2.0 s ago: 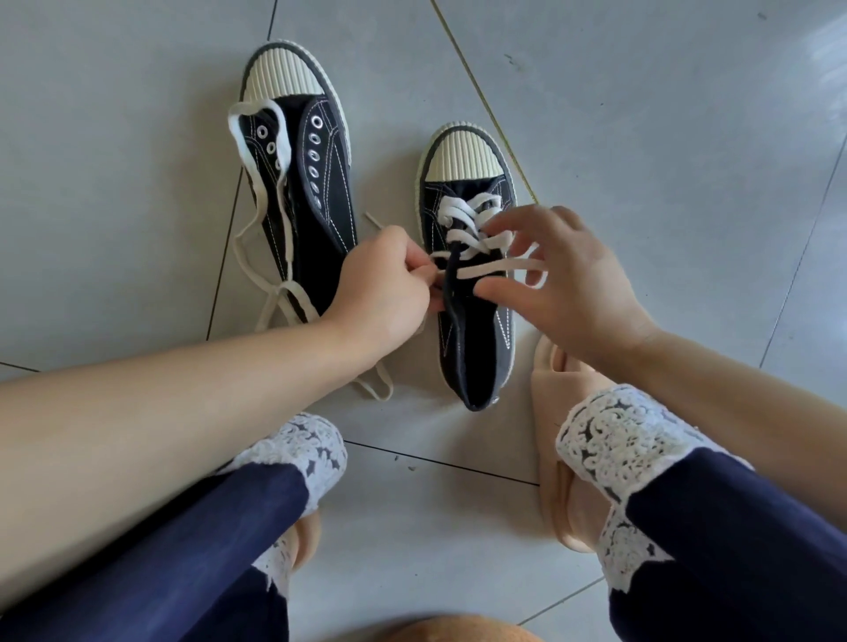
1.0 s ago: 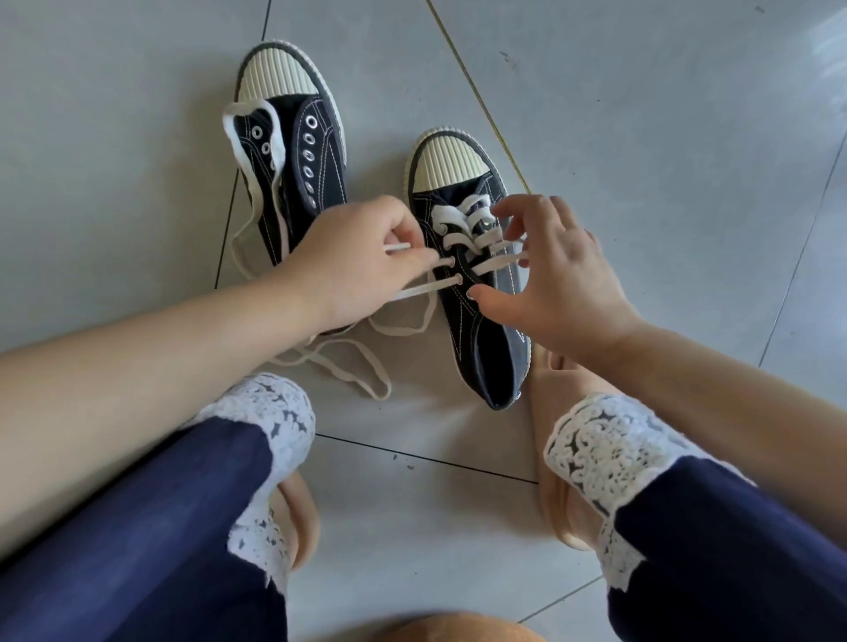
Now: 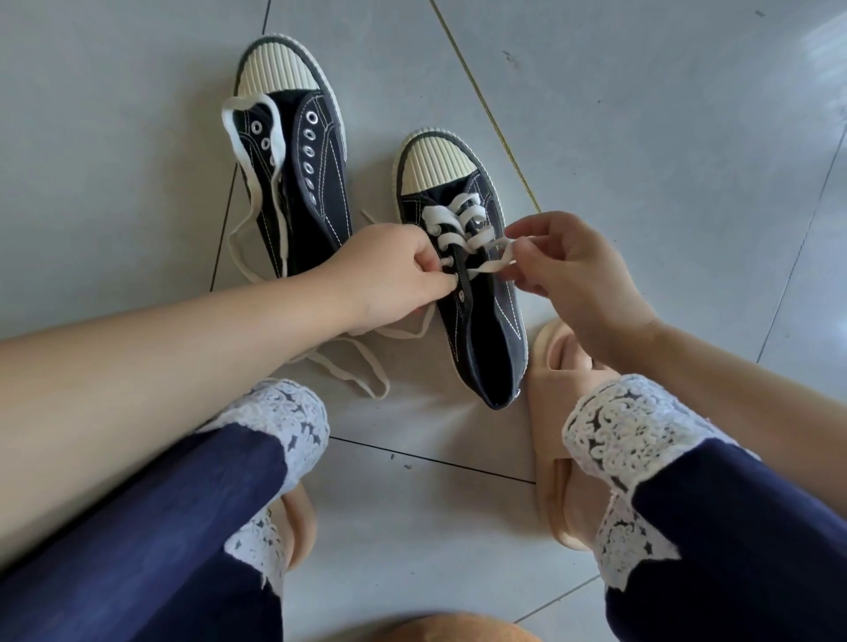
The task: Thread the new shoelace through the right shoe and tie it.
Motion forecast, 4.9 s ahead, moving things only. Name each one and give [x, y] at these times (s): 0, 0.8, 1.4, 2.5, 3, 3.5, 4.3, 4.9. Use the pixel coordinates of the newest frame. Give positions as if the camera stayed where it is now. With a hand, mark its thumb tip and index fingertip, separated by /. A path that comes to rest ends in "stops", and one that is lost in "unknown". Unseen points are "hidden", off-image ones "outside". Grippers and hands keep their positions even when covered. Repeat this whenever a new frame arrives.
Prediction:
black canvas sneaker: [464, 269] [465, 269] [470, 279] [467, 280] [471, 280] [471, 281] [476, 279] [481, 318]
white shoelace: [463, 241] [466, 244] [471, 251] [459, 247] [468, 256] [470, 254] [488, 245] [416, 352]
left hand: [459, 274]/[438, 277] [444, 278]/[444, 278] [452, 283]/[454, 285] [435, 288]/[449, 294] [427, 289]/[431, 271] [451, 273]/[440, 286] [455, 165]/[463, 171] [522, 275]/[524, 235]
right hand: [509, 242]/[504, 234] [486, 248]/[491, 242] [490, 268]/[492, 271] [474, 257]/[466, 262] [509, 258]/[505, 254] [502, 265]/[502, 260] [492, 327]/[468, 316] [488, 277]/[500, 304]

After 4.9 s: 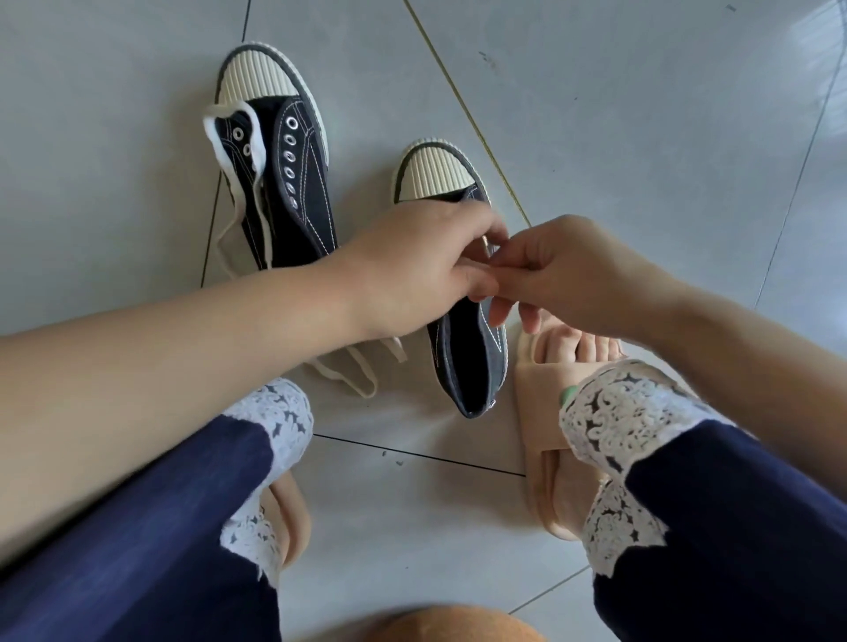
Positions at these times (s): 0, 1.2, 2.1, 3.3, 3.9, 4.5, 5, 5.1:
black canvas sneaker: [459, 315] [472, 292] [470, 282] [466, 278] [458, 277] [447, 265] [444, 271] [445, 271]
white shoelace: [398, 349] [471, 244] [489, 269] [475, 255] [458, 254] [450, 239] stops
left hand: [498, 272]/[501, 233] [466, 270]/[457, 280] [499, 289]/[480, 257] [470, 293]/[451, 239] [445, 297]/[431, 289] [426, 296]/[429, 286] stops
right hand: [466, 275]/[479, 300] [503, 293]/[478, 272] [539, 256]/[532, 258] [558, 261]/[556, 275] [521, 238]/[482, 222] [442, 278]/[443, 273] [441, 291]/[438, 260] [435, 297]/[437, 261]

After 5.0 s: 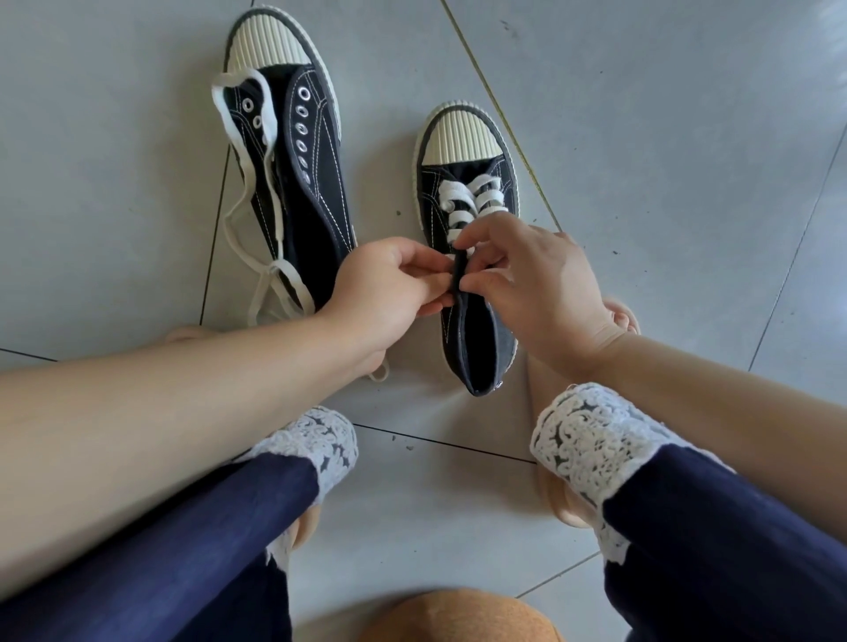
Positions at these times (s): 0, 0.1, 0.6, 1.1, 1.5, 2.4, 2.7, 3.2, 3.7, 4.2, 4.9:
black canvas sneaker: [462, 252] [462, 251] [463, 249] [466, 248] [469, 247] [474, 243] [477, 244] [487, 228] [487, 231] [489, 225] [500, 253]
white shoelace: [464, 218] [465, 218] [463, 229] [463, 229] [472, 231] [476, 229] [477, 225] [493, 212] [494, 215] [493, 212] [501, 259]
left hand: [446, 279]/[453, 269] [446, 272]/[451, 268] [347, 182]/[353, 183] [435, 271]/[420, 293] [497, 273]/[459, 262] [435, 178]/[444, 177] [469, 50]/[501, 73] [492, 252]/[485, 266] [492, 251]/[490, 266] [504, 248]/[495, 265] [520, 267]/[504, 238]
right hand: [457, 272]/[454, 240] [451, 278]/[453, 241] [457, 288]/[469, 244] [463, 291]/[483, 229] [494, 275]/[506, 225] [513, 265]/[512, 239] [511, 264]/[509, 247] [509, 271]/[508, 253] [510, 270]/[506, 256] [513, 272]/[505, 254] [564, 222]/[554, 235]

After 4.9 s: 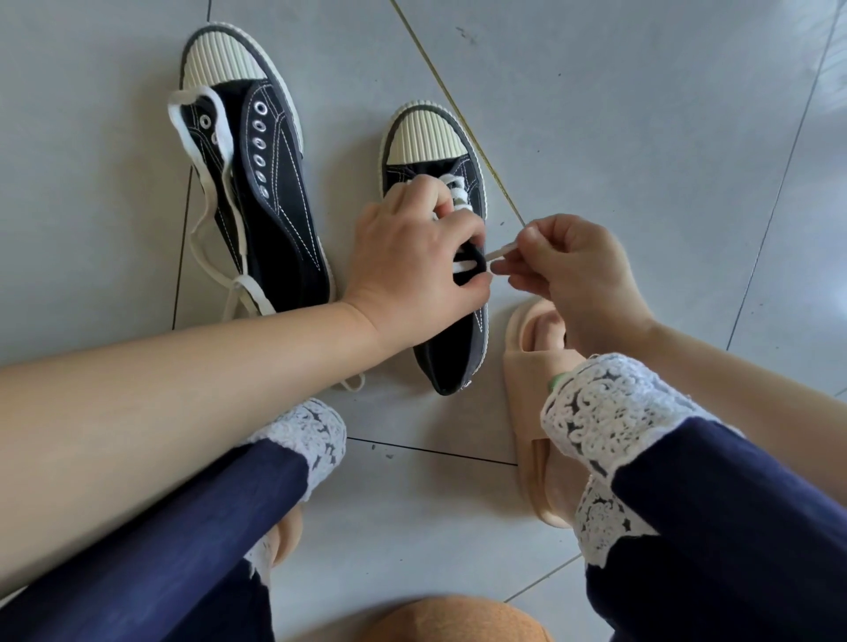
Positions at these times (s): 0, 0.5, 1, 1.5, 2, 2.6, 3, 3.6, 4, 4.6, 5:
black canvas sneaker: [466, 258] [455, 257] [442, 251] [439, 256] [439, 273] [433, 273] [433, 273] [417, 263] stops
white shoelace: [466, 265] [483, 258] [447, 228] [446, 233] [445, 249] [437, 247] [440, 251] [428, 241] stops
left hand: [483, 272]/[467, 244] [473, 275]/[461, 241] [404, 209]/[410, 187] [408, 209]/[413, 211] [398, 219]/[399, 227] [386, 217]/[378, 215] [427, 238]/[425, 230] [395, 231]/[395, 231] [388, 213]/[385, 221] [386, 258]/[393, 236] [411, 251]/[408, 243]
right hand: [525, 225]/[516, 239] [656, 166]/[660, 163] [484, 200]/[464, 188] [472, 198]/[465, 195] [493, 197]/[478, 198] [471, 232]/[469, 219] [454, 238]/[449, 230] [487, 217]/[489, 215] [478, 212]/[471, 212] [471, 246]/[463, 241] [438, 243]/[439, 239]

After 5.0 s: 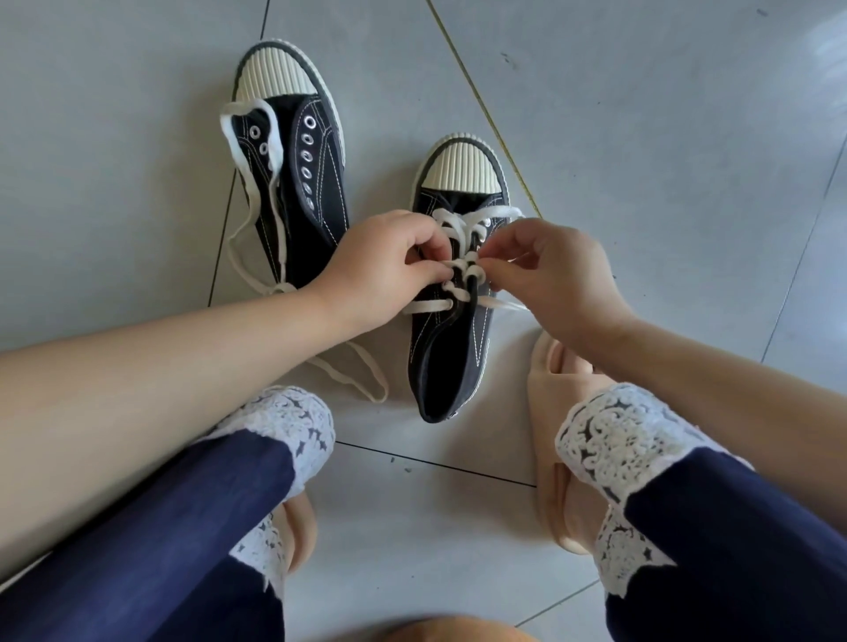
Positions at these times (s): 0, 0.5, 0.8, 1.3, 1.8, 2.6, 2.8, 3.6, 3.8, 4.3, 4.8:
black canvas sneaker: [455, 278] [460, 276] [462, 271] [465, 266] [464, 266] [487, 263] stops
white shoelace: [464, 258] [470, 260] [476, 257] [475, 256] [476, 253] [493, 250] [493, 250] [502, 248] [498, 256] stops
left hand: [448, 267]/[445, 260] [435, 263]/[422, 265] [441, 261]/[433, 257] [438, 252]/[417, 245] [441, 241]/[437, 238] [439, 254]/[426, 262] [470, 268]/[474, 255] [488, 269]/[478, 263] [446, 257]/[444, 258] [455, 251]/[466, 251] [465, 270]/[465, 248]
right hand: [476, 261]/[477, 258] [515, 264]/[518, 259] [523, 252]/[518, 245] [520, 259]/[526, 271] [504, 259]/[509, 246] [522, 276]/[529, 269] [501, 272]/[510, 261] [514, 272]/[525, 266] [546, 272]/[559, 267] [520, 270]/[536, 273] [522, 278]/[531, 270]

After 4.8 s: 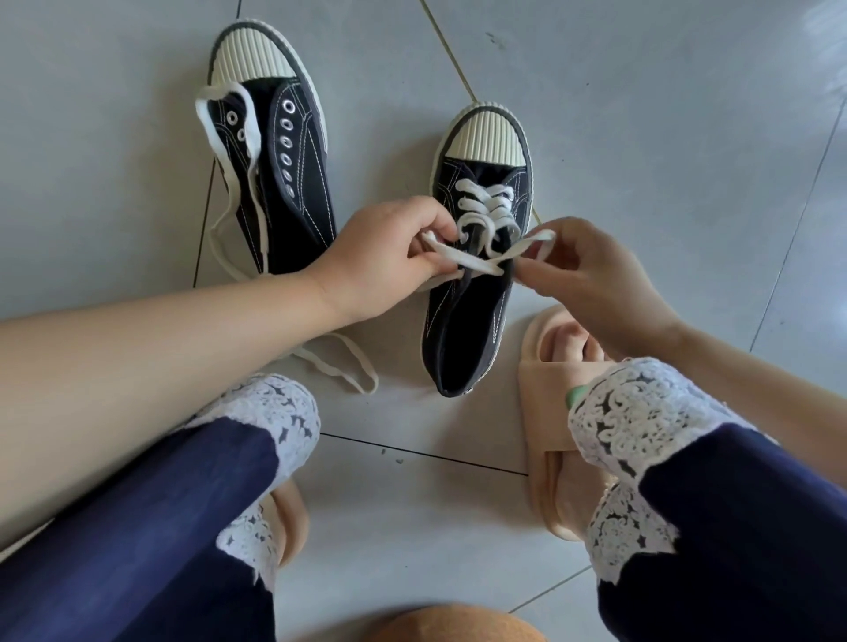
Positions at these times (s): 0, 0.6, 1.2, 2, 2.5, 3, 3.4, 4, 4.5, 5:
black canvas sneaker: [476, 250] [470, 253] [476, 258] [480, 262] [473, 258] [475, 258] [482, 263] [492, 257] [486, 254] [470, 268]
white shoelace: [486, 242] [478, 245] [478, 250] [507, 258] [488, 243] [480, 242] [483, 247] [496, 237] [492, 238] [473, 246]
left hand: [452, 258]/[452, 236] [434, 259]/[432, 245] [428, 269]/[422, 258] [500, 283]/[494, 248] [480, 308]/[454, 220] [447, 272]/[436, 274] [360, 279]/[347, 287] [490, 302]/[458, 278] [444, 259]/[429, 274] [407, 290]/[400, 301]
right hand: [510, 265]/[519, 257] [529, 252]/[531, 241] [521, 262]/[543, 273] [536, 276]/[542, 286] [546, 278]/[544, 263] [506, 287]/[514, 298] [527, 284]/[529, 283] [514, 287]/[521, 286] [525, 287]/[530, 291] [525, 282]/[531, 288]

